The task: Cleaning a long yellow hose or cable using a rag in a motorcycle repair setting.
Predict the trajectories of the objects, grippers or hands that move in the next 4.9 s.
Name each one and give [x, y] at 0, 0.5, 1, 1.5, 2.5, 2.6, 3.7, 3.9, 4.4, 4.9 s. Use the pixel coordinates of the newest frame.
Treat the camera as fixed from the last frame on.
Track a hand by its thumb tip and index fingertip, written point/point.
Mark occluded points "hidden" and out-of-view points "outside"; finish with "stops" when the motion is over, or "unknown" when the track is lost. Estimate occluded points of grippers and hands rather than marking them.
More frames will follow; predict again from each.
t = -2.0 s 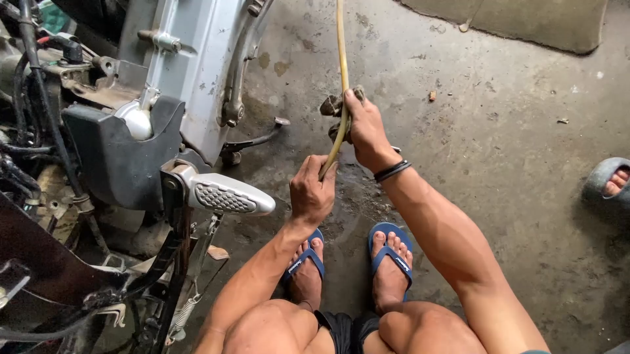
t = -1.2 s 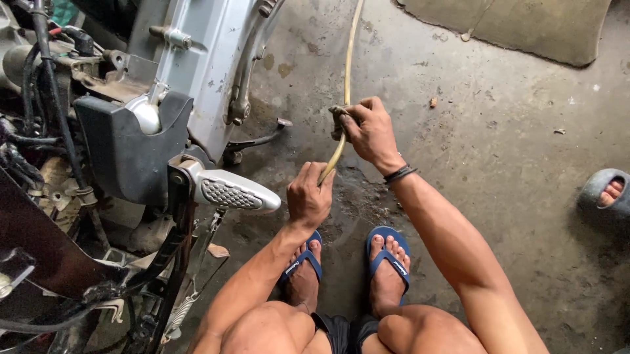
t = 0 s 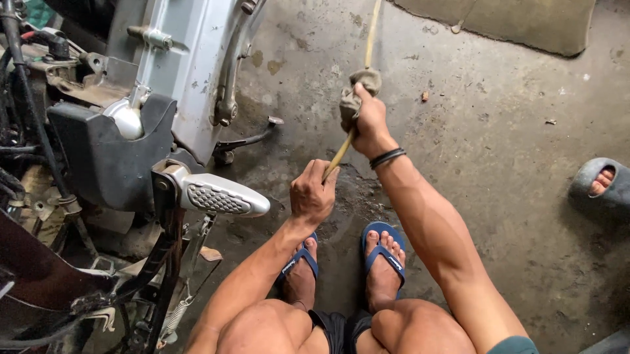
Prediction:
long yellow hose: [368, 65] [338, 73] [355, 105] [375, 89] [355, 78] [354, 76] [350, 96] [352, 89] [357, 106] [359, 92]
dirty gray rag: [356, 96] [338, 114] [377, 33] [406, 19] [332, 124] [342, 109] [344, 137] [344, 132] [367, 75] [389, 95]
left hand: [338, 168]/[330, 173] [332, 166]/[323, 174] [311, 208]/[306, 207] [334, 196]/[327, 187] [319, 182]/[320, 188] [324, 182]/[323, 189] [325, 178]/[321, 181] [332, 179]/[325, 184] [336, 186]/[330, 190] [329, 171]/[333, 163]
right hand: [357, 83]/[357, 103] [327, 114]/[325, 128] [371, 30]/[370, 40] outside/[414, 16] [316, 143]/[319, 171] [326, 101]/[324, 141] [329, 145]/[331, 167] [334, 138]/[329, 145] [373, 59]/[366, 72] [372, 100]/[375, 98]

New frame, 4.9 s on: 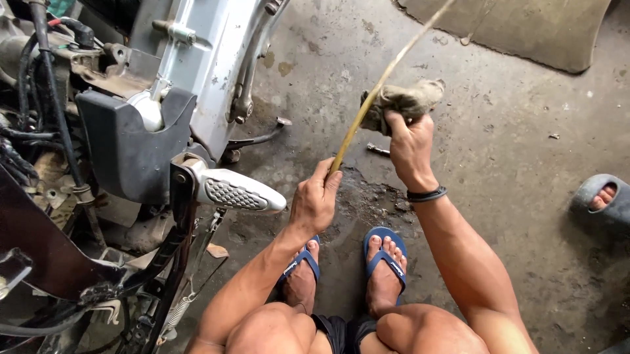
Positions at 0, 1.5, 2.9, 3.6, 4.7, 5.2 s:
long yellow hose: [370, 98] [357, 101] [375, 107] [375, 111] [352, 122] [364, 130]
dirty gray rag: [399, 103] [345, 141] [356, 148] [334, 166] [424, 139] [385, 166]
left hand: [337, 174]/[341, 167] [332, 170]/[331, 162] [327, 174]/[332, 176] [322, 179]/[326, 183] [321, 172]/[333, 175] [343, 189]/[349, 184]
right hand: [383, 107]/[385, 106] [346, 123]/[340, 117] [349, 153]/[352, 154] [330, 173]/[336, 173] [438, 113]/[439, 115] [397, 148]/[391, 145]

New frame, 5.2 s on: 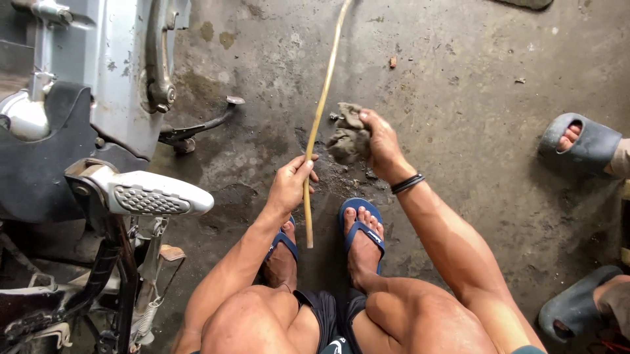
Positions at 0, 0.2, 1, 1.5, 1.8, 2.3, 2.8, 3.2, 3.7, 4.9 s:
long yellow hose: [323, 98] [317, 94] [374, 63] [423, 129] [327, 174] [310, 155] [318, 167] [327, 176] [315, 173] [297, 175]
dirty gray rag: [348, 135] [341, 129] [390, 108] [440, 101] [335, 137] [348, 136] [331, 124] [396, 66] [330, 138] [300, 146]
left hand: [310, 164]/[316, 158] [306, 163]/[312, 156] [315, 171]/[313, 157] [318, 170]/[317, 164] [342, 175]/[335, 163] [308, 161]/[316, 175] [315, 172]/[315, 188] [325, 184]/[317, 199] [318, 176]/[314, 192] [311, 171]/[309, 182]
right hand: [358, 114]/[352, 111] [350, 120]/[348, 108] [387, 114]/[392, 112] [445, 122]/[439, 116] [361, 151]/[353, 151] [361, 124]/[360, 121] [344, 97]/[340, 99] [428, 24]/[412, 50] [329, 111]/[331, 117] [317, 157]/[304, 151]

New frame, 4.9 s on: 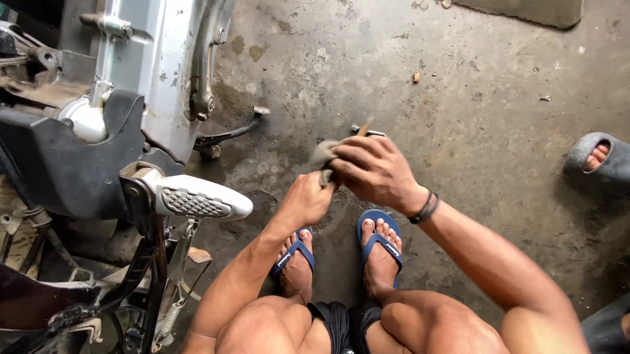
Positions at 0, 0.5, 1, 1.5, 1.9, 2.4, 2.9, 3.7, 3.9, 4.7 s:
long yellow hose: [320, 185] [334, 175] [334, 183] [331, 178] [314, 177] [324, 175] [324, 177] [307, 172] [311, 175] [327, 197]
dirty gray rag: [326, 157] [331, 155] [344, 148] [353, 144] [361, 109] [323, 152] [346, 128] [382, 105] [379, 114] [378, 179]
left hand: [334, 182]/[331, 193] [338, 181]/[328, 189] [338, 188]/[328, 197] [334, 183]/[327, 195] [316, 183]/[315, 199] [327, 179]/[322, 194] [328, 183]/[322, 196] [301, 178]/[313, 197] [305, 178]/[321, 193] [333, 201]/[316, 210]
right hand: [341, 168]/[330, 162] [333, 151]/[348, 154] [348, 144]/[357, 142] [361, 153]/[361, 152] [347, 120]/[366, 109] [321, 158]/[339, 151] [342, 115]/[355, 127] [387, 81]/[378, 97] [387, 95]/[382, 111] [350, 165]/[367, 175]

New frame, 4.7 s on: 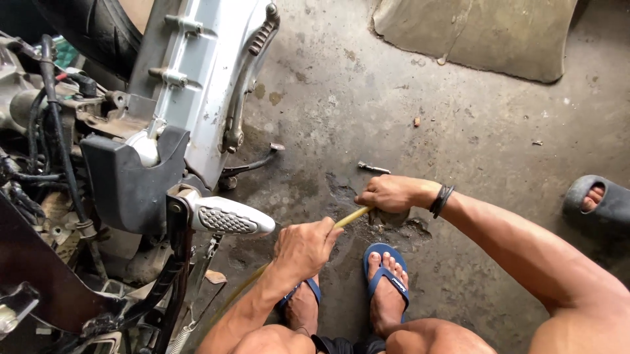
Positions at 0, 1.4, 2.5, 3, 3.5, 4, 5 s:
long yellow hose: [337, 226] [349, 204] [335, 190] [348, 200] [343, 161] [340, 129] [347, 122]
dirty gray rag: [384, 210] [357, 188] [374, 146] [412, 126] [378, 177] [352, 215] [333, 204]
left hand: [342, 229]/[325, 238] [343, 210]/[340, 222] [334, 193]/[334, 201] [350, 212]/[348, 208] [350, 210]/[350, 205] [346, 199]/[358, 200] [336, 217]/[336, 220]
right hand: [358, 197]/[374, 207] [347, 176]/[370, 186] [367, 130]/[370, 155] [425, 103]/[413, 111] unknown

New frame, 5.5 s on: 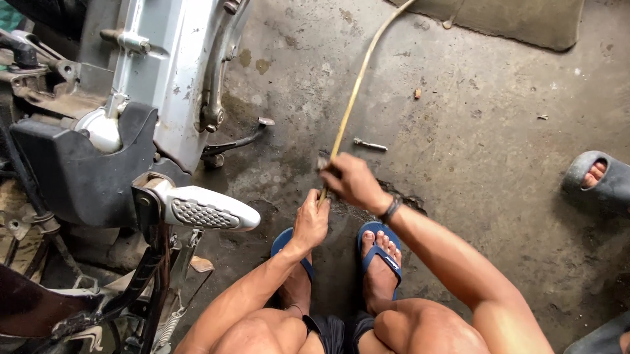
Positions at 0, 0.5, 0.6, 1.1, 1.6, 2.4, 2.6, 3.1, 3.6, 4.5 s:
long yellow hose: [354, 93] [363, 89] [364, 89] [366, 92] [363, 89] [373, 86] [379, 85] [383, 84] [362, 53] [418, 116]
dirty gray rag: [327, 169] [361, 105] [359, 105] [351, 117] [345, 138] [338, 153] [333, 158] [398, 128] [365, 128] [425, 94]
left hand: [327, 201]/[326, 200] [321, 172]/[321, 177] [320, 171]/[320, 176] [320, 174]/[321, 179] [323, 174]/[324, 179] [324, 178]/[326, 182] [323, 177]/[326, 184] [324, 186]/[327, 187] [312, 182]/[315, 177] [312, 228]/[309, 217]
right hand: [323, 170]/[330, 168] [356, 109]/[358, 103] [358, 107]/[359, 102] [346, 123]/[349, 121] [337, 133]/[337, 131] [334, 149]/[335, 145] [331, 155]/[333, 152] [416, 119]/[408, 103] [365, 149]/[377, 99] [455, 51]/[438, 75]

